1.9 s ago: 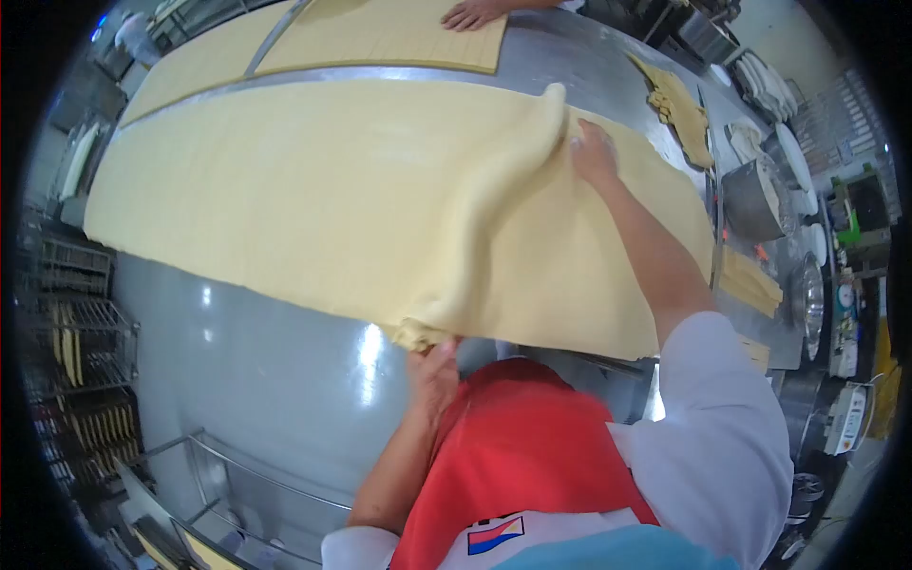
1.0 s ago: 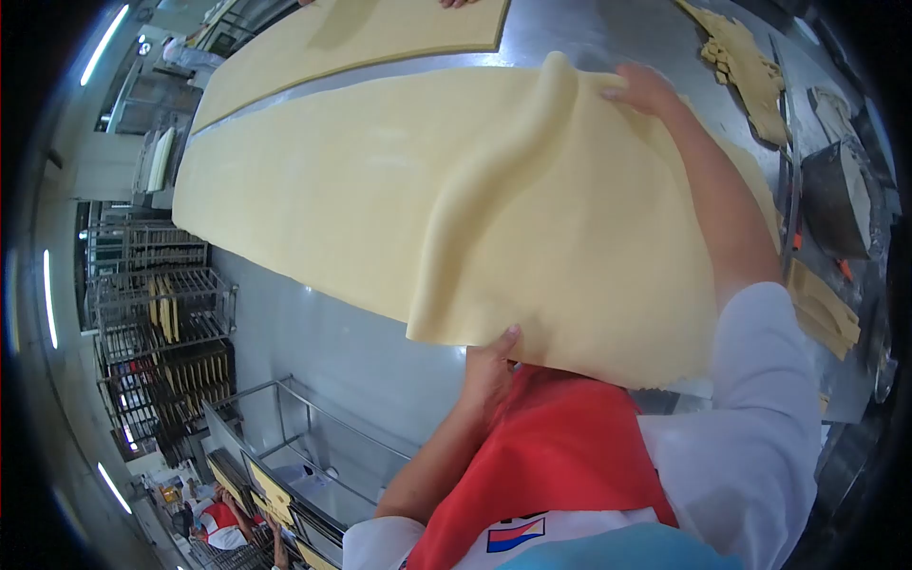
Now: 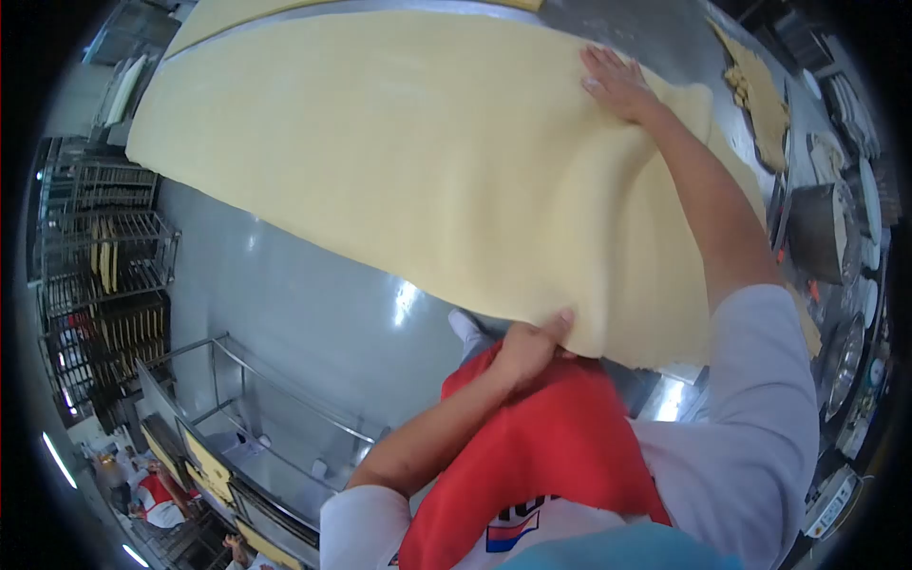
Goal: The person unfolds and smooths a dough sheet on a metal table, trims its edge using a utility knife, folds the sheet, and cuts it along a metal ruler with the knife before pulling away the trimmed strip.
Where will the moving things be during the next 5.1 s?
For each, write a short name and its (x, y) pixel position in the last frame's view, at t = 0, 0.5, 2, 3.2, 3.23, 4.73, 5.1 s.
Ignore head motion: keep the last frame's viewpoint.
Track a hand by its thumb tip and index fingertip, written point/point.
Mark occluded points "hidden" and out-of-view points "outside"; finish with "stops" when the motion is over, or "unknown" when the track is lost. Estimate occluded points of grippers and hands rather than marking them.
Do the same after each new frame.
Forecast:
large dough sheet: (435, 164) (398, 166) (406, 163) (395, 158) (396, 158) (529, 177) (539, 179)
left hand: (561, 308)/(569, 309) (545, 310)/(554, 326) (385, 276)/(384, 278) (359, 291)/(359, 274) (362, 292)/(364, 276) (589, 329)/(579, 309) unknown
right hand: (584, 81)/(584, 52) (480, 185)/(449, 155) (460, 336)/(444, 298) (469, 246)/(443, 212) (471, 257)/(444, 223) (703, 128)/(699, 107) unknown

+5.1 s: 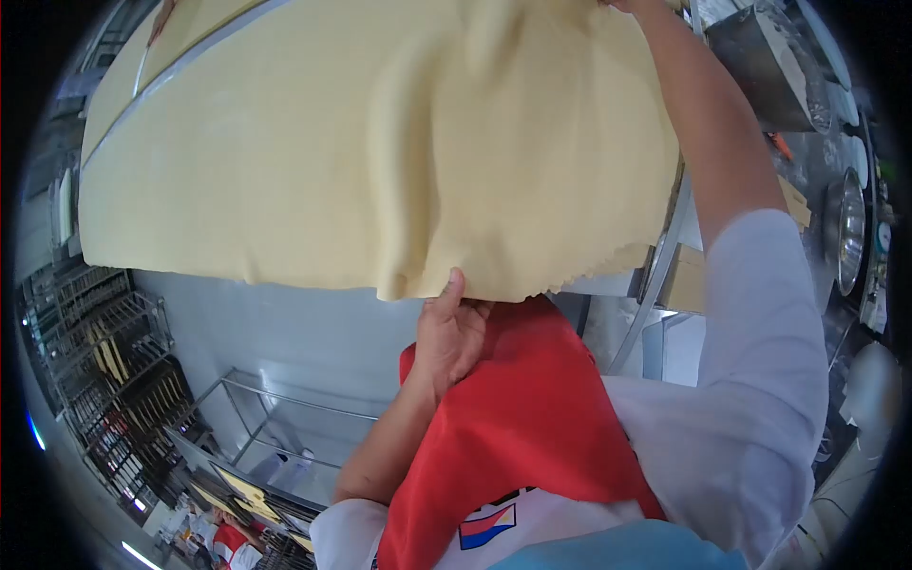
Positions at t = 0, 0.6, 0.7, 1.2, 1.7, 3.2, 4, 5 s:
large dough sheet: (349, 134) (356, 133) (357, 130) (92, 216) stops
orange and black utility knife: hidden hidden hidden (713, 95) (713, 95) (407, 65) (106, 253) (72, 272)

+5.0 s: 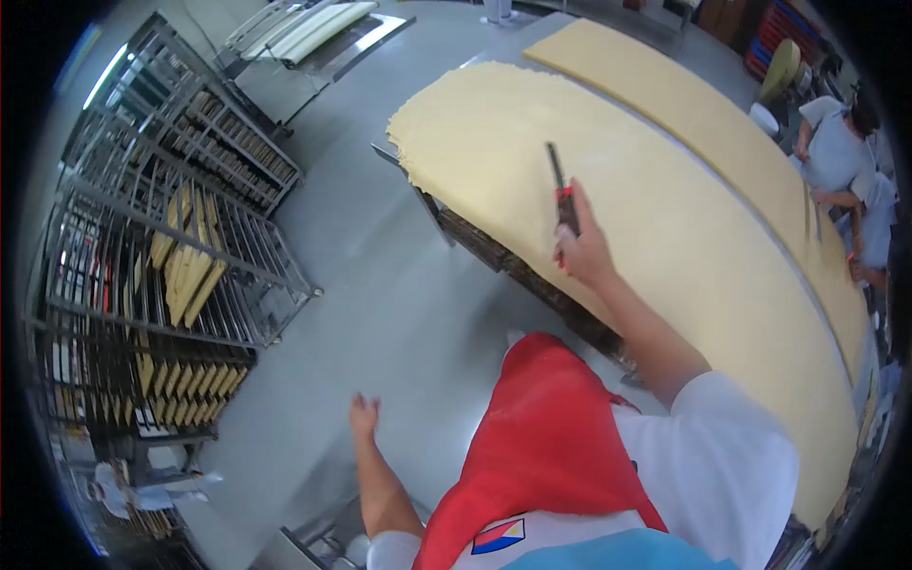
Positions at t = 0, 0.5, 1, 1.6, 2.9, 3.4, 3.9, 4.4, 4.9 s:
orange and black utility knife: (566, 207) (498, 109) (505, 90) (519, 72) (531, 71) (507, 78) (443, 150) (409, 226) (390, 372)
ragged-edged dough offcut: hidden hidden hidden hidden hidden (438, 91) (433, 106) (456, 118) (478, 99)
left hand: (382, 400)/(362, 395) (445, 171)/(446, 145) (448, 116)/(457, 94) (416, 110)/(421, 103) (402, 101)/(411, 109) (397, 104)/(411, 111) (394, 116)/(409, 127) (424, 120)/(432, 125) (458, 119)/(472, 87)
right hand: (565, 232)/(577, 181) (501, 132)/(519, 107) (504, 105)/(528, 92) (520, 85)/(537, 76) (533, 84)/(542, 82) (514, 90)/(518, 91) (439, 165)/(461, 150) (393, 249)/(416, 232) (381, 373)/(401, 375)

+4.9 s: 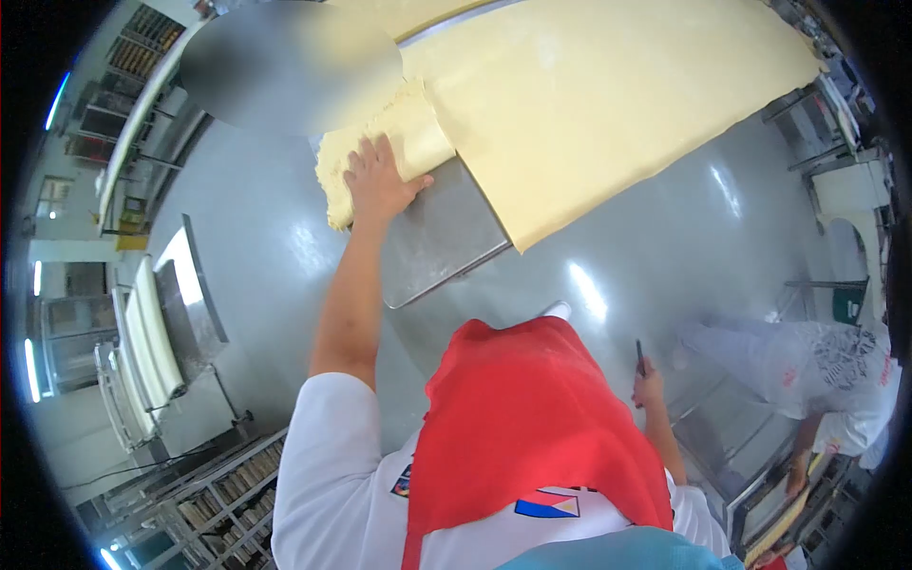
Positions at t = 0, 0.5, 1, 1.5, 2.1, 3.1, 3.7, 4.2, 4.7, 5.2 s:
orange and black utility knife: (641, 366) (684, 369) (775, 238) (812, 213) (836, 195) (841, 102) (765, 7) (788, 29) (821, 76) (836, 113)
ragged-edged dough offcut: (382, 150) (333, 92) outside outside (772, 12) hidden hidden hidden hidden hidden
left hand: (425, 176)/(387, 138) (292, 49)/(292, 61) outside unknown
right hand: (639, 376)/(643, 357) (680, 367)/(680, 356) (771, 250)/(773, 241) (759, 298)/(758, 299) (835, 198)/(835, 197) (842, 108)/(839, 100) (772, 13)/(766, 5) (793, 33)/(786, 26) (827, 84)/(821, 74) (839, 120)/(835, 112)

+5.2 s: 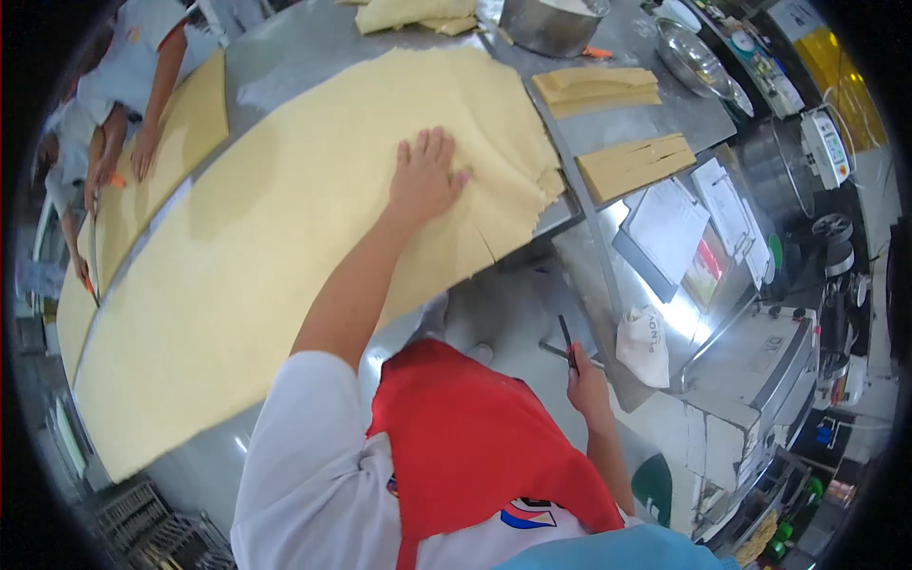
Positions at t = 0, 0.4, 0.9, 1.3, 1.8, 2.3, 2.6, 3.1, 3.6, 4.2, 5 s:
large dough sheet: (278, 242) (278, 242) (278, 242) (278, 242) (278, 242) (278, 242) (278, 242) (270, 301) (262, 296) (263, 293) (261, 282)
orange and black utility knife: (571, 353) (575, 405) (557, 434) (570, 421) (592, 399) (516, 193) (522, 180) stops
wide flat dough offcut: (492, 142) (481, 154) (486, 131) (454, 65) (422, 6) stops
left hand: (462, 171)/(443, 135) (448, 82)/(428, 48) (459, 55)/(459, 37) unknown
right hand: (574, 374)/(579, 342) (572, 421)/(586, 397) (552, 445)/(567, 427) unknown

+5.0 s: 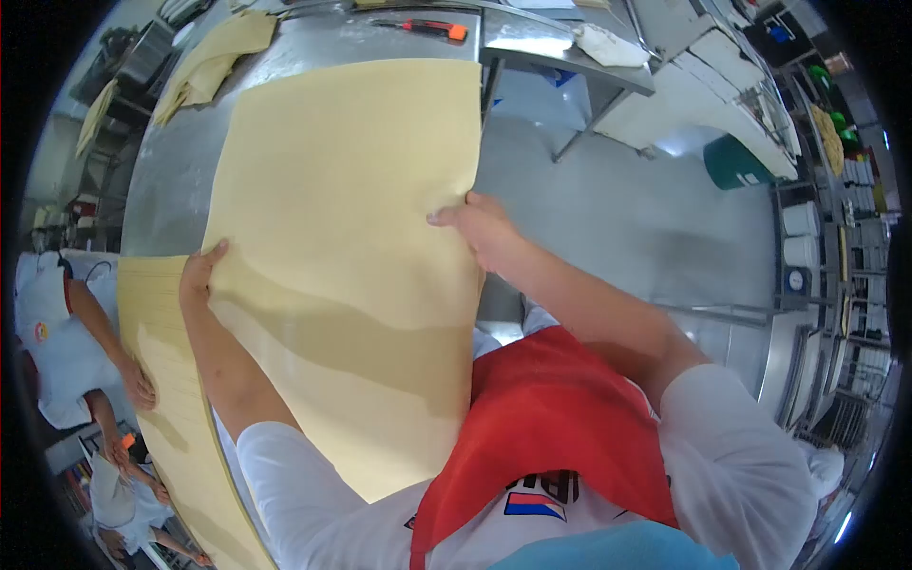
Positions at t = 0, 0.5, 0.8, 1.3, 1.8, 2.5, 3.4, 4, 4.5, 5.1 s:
large dough sheet: (349, 313) (366, 327) (351, 332) (349, 348) (355, 338) (330, 359) (377, 391) (384, 383) (378, 398) (378, 401)
left hand: (226, 240)/(223, 236) (217, 245)/(212, 237) (156, 331)/(156, 309) (185, 346)/(186, 339) (196, 326)/(197, 327) (285, 358)/(255, 380) (247, 428)/(232, 432) (245, 421)/(221, 411) (212, 493)/(207, 470) (246, 487)/(242, 483)
right hand: (433, 217)/(435, 210) (414, 209)/(414, 203) (459, 286)/(438, 255) (411, 346)/(402, 325) (418, 314)/(412, 309) (449, 412)/(428, 399) (443, 443)/(438, 420) (422, 473)/(421, 449) (446, 521)/(428, 494) (448, 507)/(433, 485)

